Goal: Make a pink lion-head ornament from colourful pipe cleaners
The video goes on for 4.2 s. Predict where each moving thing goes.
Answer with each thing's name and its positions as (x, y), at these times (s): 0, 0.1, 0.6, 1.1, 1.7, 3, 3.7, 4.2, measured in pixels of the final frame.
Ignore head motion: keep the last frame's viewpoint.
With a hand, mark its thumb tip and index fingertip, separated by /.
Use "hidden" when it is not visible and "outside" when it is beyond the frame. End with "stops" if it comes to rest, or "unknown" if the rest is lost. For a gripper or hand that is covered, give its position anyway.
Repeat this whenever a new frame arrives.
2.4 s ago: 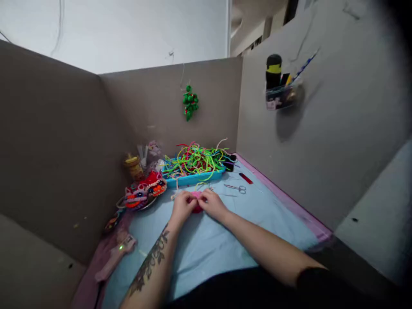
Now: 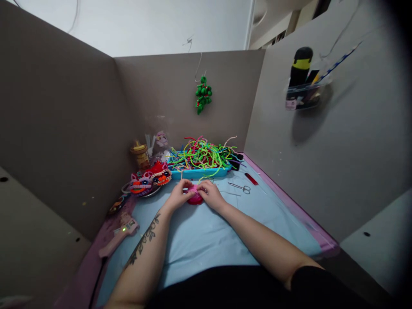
pink hot glue gun: (123, 233) (123, 233) (123, 233) (123, 231) (213, 180) (210, 190) stops
left hand: (195, 192)/(192, 186) (195, 193)/(193, 186) (137, 208)/(138, 207) (120, 237)/(117, 239) (208, 207)/(210, 197) (192, 198)/(193, 197) stops
right hand: (200, 191)/(196, 191) (200, 191)/(197, 192) (207, 191)/(201, 184) (210, 188)/(207, 182) (203, 189)/(200, 192) (210, 201)/(210, 198) stops

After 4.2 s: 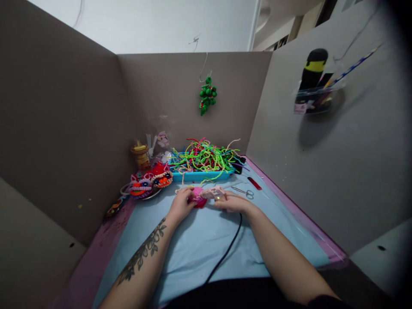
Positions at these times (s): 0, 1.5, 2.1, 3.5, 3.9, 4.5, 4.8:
pink hot glue gun: (216, 195) (208, 191) (207, 192) hidden hidden (110, 247) (110, 247)
left hand: (194, 202)/(195, 200) (194, 194)/(194, 194) (194, 193)/(194, 195) unknown
right hand: (214, 205)/(213, 202) (202, 198)/(196, 184) (201, 198)/(195, 185) (212, 192)/(211, 190) (210, 195)/(208, 194) (202, 203)/(201, 183) (200, 206)/(201, 184)

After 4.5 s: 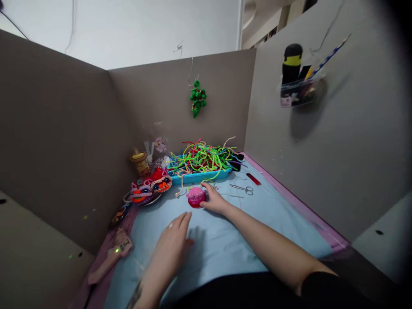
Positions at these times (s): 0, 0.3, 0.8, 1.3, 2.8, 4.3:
left hand: (185, 236)/(188, 213) (189, 199)/(183, 183) (192, 192)/(192, 188) (193, 188)/(196, 188) (203, 195)/(203, 192) (204, 198)/(203, 195)
right hand: (202, 204)/(201, 184) (201, 207)/(200, 185) (199, 203)/(202, 180) (196, 206)/(198, 184) (203, 196)/(202, 198) (203, 197)/(202, 200)

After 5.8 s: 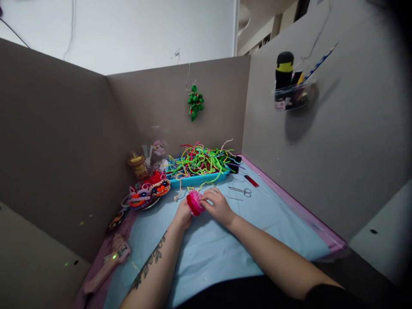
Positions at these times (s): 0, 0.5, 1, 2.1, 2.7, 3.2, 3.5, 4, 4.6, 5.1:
pink pipe-cleaner lion head: (195, 203) (195, 203) (195, 203) (196, 193) (196, 202) (195, 208) stops
left hand: (202, 202)/(201, 199) (201, 202)/(201, 199) (201, 201)/(201, 199) (191, 197)/(196, 189) (200, 211)/(187, 190) (193, 211)/(193, 198) (194, 207)/(197, 206) (196, 208)/(197, 207) (194, 209)/(194, 194) (194, 209)/(192, 193)
right hand: (201, 200)/(200, 203) (201, 200)/(200, 203) (201, 200)/(200, 202) (199, 204)/(204, 183) (205, 206)/(202, 189) (206, 203)/(200, 198) (201, 204)/(198, 205) (200, 206)/(198, 208) (209, 204)/(199, 198) (218, 205)/(212, 205)

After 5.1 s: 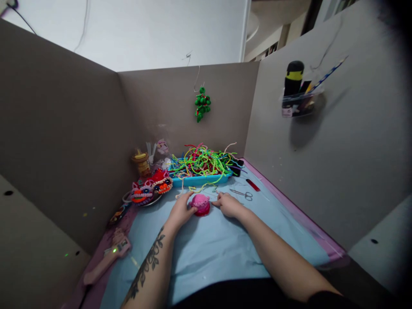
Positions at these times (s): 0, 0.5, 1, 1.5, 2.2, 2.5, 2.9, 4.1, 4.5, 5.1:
left hand: (195, 208)/(194, 193) (196, 210)/(195, 193) (205, 203)/(207, 200) (200, 197)/(203, 200) (179, 191)/(183, 200) (181, 198)/(182, 193) (184, 193)/(183, 199) (190, 199)/(194, 196) (202, 216)/(198, 189) (197, 211)/(193, 187)
right hand: (219, 206)/(213, 206) (225, 201)/(223, 202) (215, 198)/(211, 199) (209, 205)/(201, 200) (219, 199)/(217, 199) (224, 195)/(222, 198) (222, 197)/(223, 201) (215, 194)/(215, 198) (211, 208)/(207, 194) (208, 208)/(204, 194)

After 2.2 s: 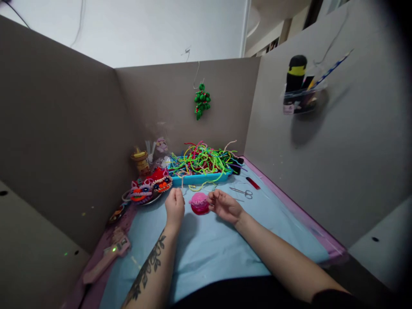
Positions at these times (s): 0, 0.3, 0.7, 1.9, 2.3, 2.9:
left hand: (179, 190)/(183, 199) (181, 196)/(181, 192) (184, 192)/(183, 197) (189, 198)/(194, 195) (202, 214)/(197, 188) (197, 209)/(192, 186)
right hand: (219, 198)/(217, 198) (224, 194)/(222, 196) (222, 195)/(223, 200) (215, 193)/(215, 196) (211, 206)/(207, 192) (208, 206)/(204, 193)

